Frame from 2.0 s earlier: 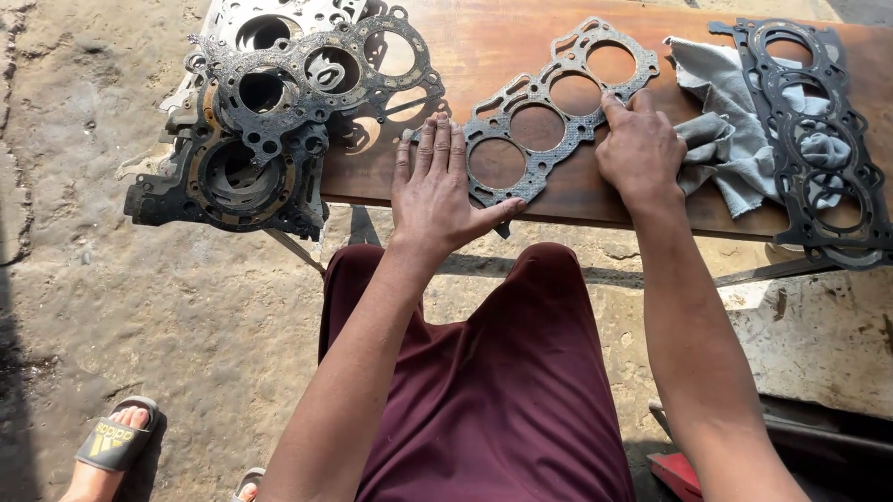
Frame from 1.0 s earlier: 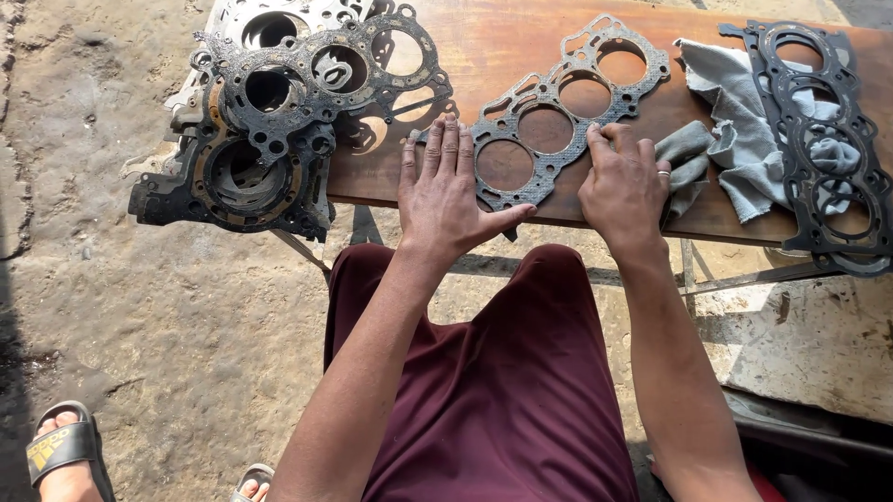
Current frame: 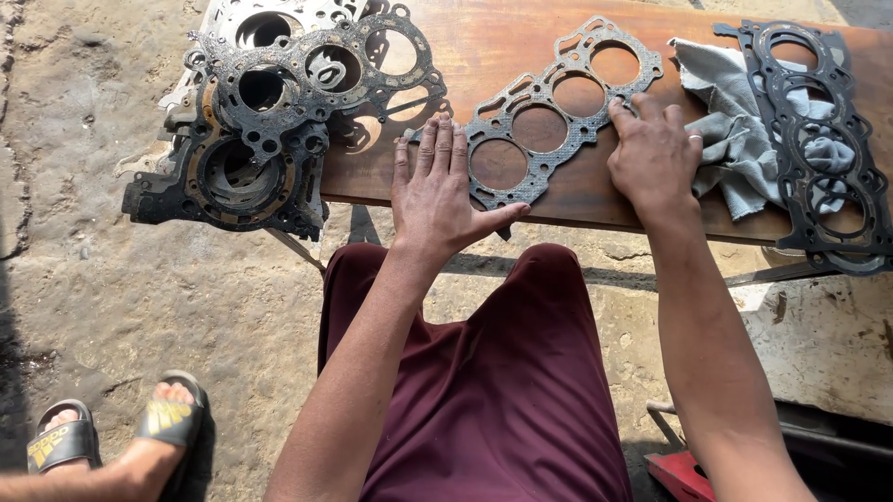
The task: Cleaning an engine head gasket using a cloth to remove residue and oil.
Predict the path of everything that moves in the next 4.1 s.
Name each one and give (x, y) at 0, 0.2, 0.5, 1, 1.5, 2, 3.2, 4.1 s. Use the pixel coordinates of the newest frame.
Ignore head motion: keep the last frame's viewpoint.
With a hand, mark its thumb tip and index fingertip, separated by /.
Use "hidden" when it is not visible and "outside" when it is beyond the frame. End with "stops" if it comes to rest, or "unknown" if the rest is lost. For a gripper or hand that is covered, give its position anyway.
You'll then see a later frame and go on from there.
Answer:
grey-green cleaning cloth: (707, 145) (703, 146) (689, 152) (682, 151) (670, 140) (663, 135) (660, 145) (664, 153)
right hand: (625, 141)/(610, 107) (617, 145)/(604, 112) (603, 149)/(584, 119) (596, 152)/(577, 120) (587, 165)/(567, 126) (583, 158)/(560, 111) (558, 133)/(559, 100) (563, 145)/(563, 110)

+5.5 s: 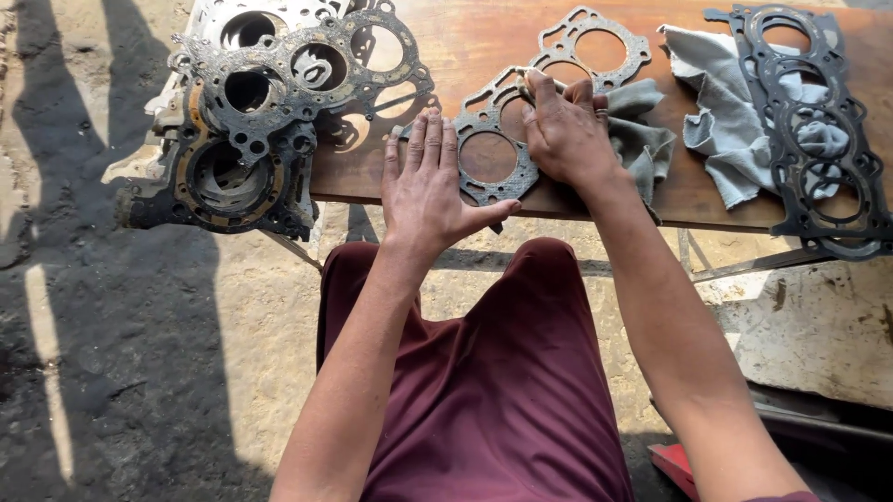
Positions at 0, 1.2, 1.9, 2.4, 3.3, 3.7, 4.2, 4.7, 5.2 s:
grey-green cleaning cloth: (636, 134) (616, 159) (612, 152) (629, 160) (609, 152) (618, 158) (617, 158) (605, 147) (612, 142)
left hand: (517, 207)/(445, 120) (517, 208)/(448, 125) (515, 207)/(449, 126) (517, 210)/(449, 126) (515, 209)/(448, 125) (515, 210)/(446, 125) (514, 212)/(448, 126) (510, 215)/(445, 125) (499, 221)/(431, 131)
right hand: (524, 116)/(523, 86) (504, 168)/(502, 130) (492, 150)/(488, 120) (524, 173)/(517, 137) (489, 158)/(486, 122) (516, 178)/(510, 144) (510, 172)/(506, 137) (490, 154)/(484, 115) (502, 151)/(492, 115)

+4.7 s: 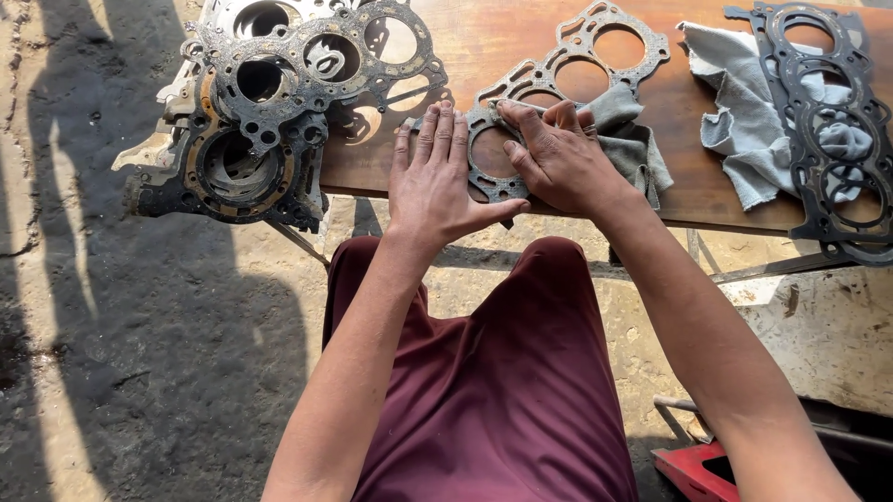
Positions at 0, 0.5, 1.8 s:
grey-green cleaning cloth: (625, 141) (631, 135) (657, 166)
right hand: (505, 145)/(500, 106) (518, 143)/(508, 106) (556, 199)/(553, 152)

